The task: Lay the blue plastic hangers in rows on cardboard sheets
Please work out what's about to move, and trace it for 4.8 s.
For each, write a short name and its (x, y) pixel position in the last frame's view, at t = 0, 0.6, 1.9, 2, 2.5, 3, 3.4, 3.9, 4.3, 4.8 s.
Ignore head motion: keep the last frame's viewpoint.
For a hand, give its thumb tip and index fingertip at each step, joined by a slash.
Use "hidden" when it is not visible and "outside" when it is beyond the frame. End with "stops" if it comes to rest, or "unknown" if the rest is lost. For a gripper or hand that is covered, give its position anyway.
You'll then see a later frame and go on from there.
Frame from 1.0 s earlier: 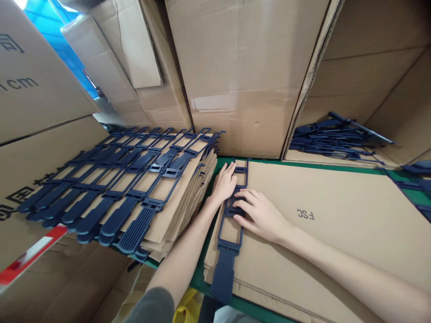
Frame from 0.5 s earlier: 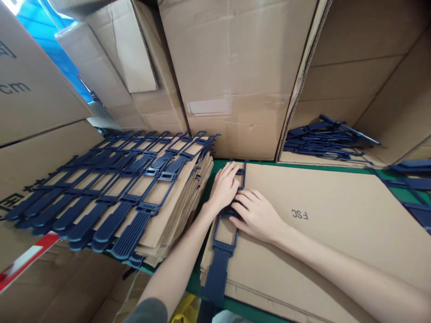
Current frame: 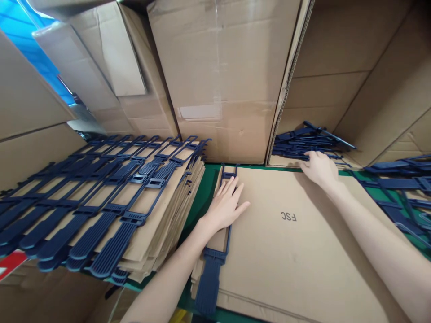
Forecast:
blue plastic hanger: hidden (309, 159) (349, 142) (353, 140) (281, 195) (269, 207) (274, 202) (263, 206) (269, 207) (264, 190)
right hand: (301, 161)/(303, 156) (318, 163)/(315, 160) unknown

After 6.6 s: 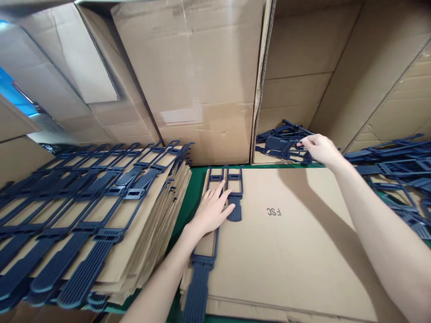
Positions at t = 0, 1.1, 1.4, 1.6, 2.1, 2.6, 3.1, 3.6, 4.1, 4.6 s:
blue plastic hanger: (291, 145) (223, 198) (231, 201) (240, 200) (253, 239) (236, 252) (231, 252) (231, 254) stops
left hand: (233, 205)/(233, 191) (224, 183)/(228, 184) (233, 192)/(235, 187) (230, 190)/(236, 193) (220, 199)/(227, 191) (222, 201)/(226, 191) (222, 201)/(227, 192) (224, 200)/(229, 197) (225, 202)/(227, 202) (224, 202)/(226, 202)
right hand: (302, 142)/(296, 148) (242, 169)/(242, 169) (239, 179)/(239, 172) (248, 178)/(247, 174) (256, 210)/(250, 207) (244, 225)/(242, 220) (239, 226)/(236, 219) (241, 202)/(241, 202) (239, 200)/(239, 197) (238, 202)/(237, 200)

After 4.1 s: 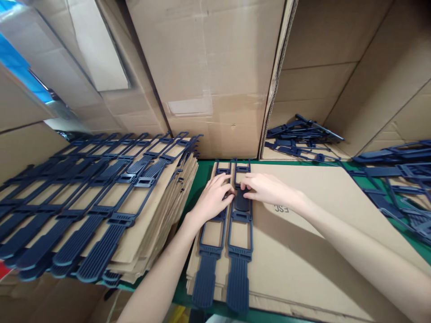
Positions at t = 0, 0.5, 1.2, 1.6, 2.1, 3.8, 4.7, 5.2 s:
left hand: (231, 195)/(233, 196) (231, 195)/(233, 195) (238, 197)/(233, 179) (235, 196)/(231, 178) unknown
right hand: (246, 194)/(246, 191) (244, 196)/(244, 194) (239, 229)/(235, 183) (236, 227)/(230, 183) (236, 227)/(230, 183) (395, 248)/(392, 245) unknown

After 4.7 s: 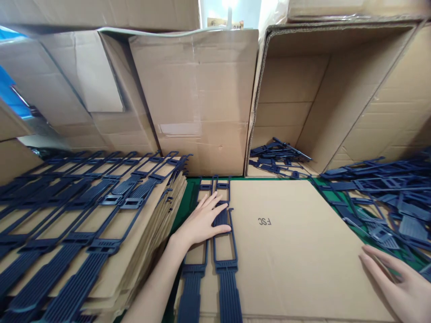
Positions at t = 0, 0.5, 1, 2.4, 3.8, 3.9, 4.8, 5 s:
blue plastic hanger: hidden hidden hidden (286, 163) (281, 218) (279, 220) (273, 219) (264, 218)
left hand: (231, 230)/(228, 206) (231, 233)/(229, 207) (231, 233)/(229, 207) (230, 225)/(231, 206) (226, 244)/(231, 227) (225, 243)/(231, 227) (226, 242)/(232, 213) (227, 242)/(231, 214)

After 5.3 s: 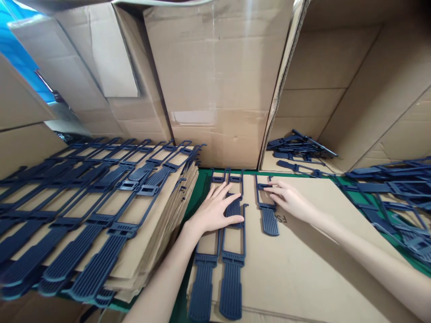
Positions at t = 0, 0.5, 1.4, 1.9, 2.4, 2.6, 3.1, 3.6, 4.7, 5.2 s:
blue plastic hanger: (266, 203) (255, 194) stops
blue plastic hanger: (298, 167) (298, 167) (298, 167) (298, 167) (298, 167) (298, 167) (298, 167) (298, 165) (258, 189) (252, 176)
left hand: (244, 223)/(242, 196) (243, 223)/(241, 197) (243, 222)/(241, 197) (241, 223)/(240, 197) (241, 222)/(241, 197) (241, 222)/(241, 197) (241, 222)/(241, 197) (242, 222)/(242, 197) (245, 198)/(249, 196) (231, 197)/(242, 187)
right hand: (271, 194)/(262, 191) (260, 185)/(255, 183) (259, 186)/(252, 184) (257, 186)/(250, 183) (257, 186)/(250, 183) (256, 186)/(250, 183) (309, 172)/(309, 174) (309, 172)/(306, 173) (278, 161)/(269, 155) (268, 161)/(262, 169)

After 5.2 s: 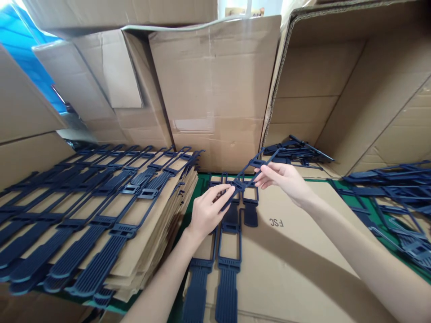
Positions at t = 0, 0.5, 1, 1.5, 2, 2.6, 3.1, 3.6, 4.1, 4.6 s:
blue plastic hanger: (245, 180) (291, 219) (277, 235) (272, 253) (271, 254) (261, 257) (262, 256) (259, 258) stops
left hand: (227, 201)/(237, 191) (242, 216)/(247, 217) (251, 241)/(254, 231) (239, 220)/(244, 219) (245, 226)/(249, 223) (246, 228)/(248, 222) (247, 231)/(250, 225) (246, 229)/(252, 222) (246, 232)/(250, 223) (247, 237)/(251, 221)
right hand: (261, 166)/(256, 173) (281, 183)/(290, 202) (270, 203)/(276, 216) (260, 219)/(269, 232) (258, 217)/(269, 241) (259, 219)/(268, 252) (260, 221)/(269, 249) (259, 225)/(275, 252) (260, 225)/(255, 221) (260, 226)/(255, 223)

